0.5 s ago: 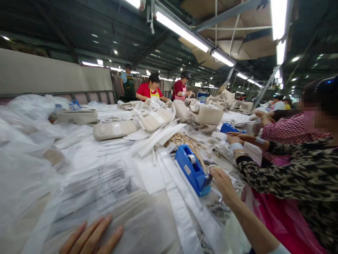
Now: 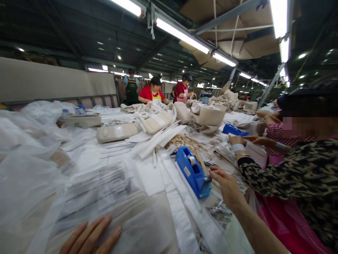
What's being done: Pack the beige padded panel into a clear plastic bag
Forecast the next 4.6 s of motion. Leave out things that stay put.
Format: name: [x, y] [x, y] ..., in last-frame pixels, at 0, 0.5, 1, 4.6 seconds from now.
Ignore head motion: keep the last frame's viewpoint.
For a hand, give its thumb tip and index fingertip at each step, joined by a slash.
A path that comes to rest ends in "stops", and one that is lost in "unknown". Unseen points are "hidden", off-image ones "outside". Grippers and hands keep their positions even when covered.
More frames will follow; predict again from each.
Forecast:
clear plastic bag with beige padded panel: hidden [107, 224] [105, 232] [87, 248]
strip of clear tape: [206, 173] [217, 198] [135, 218] hidden
right hand: [211, 173]/[209, 178] [216, 199]/[218, 205] [138, 221]/[140, 221] [75, 238]/[87, 221]

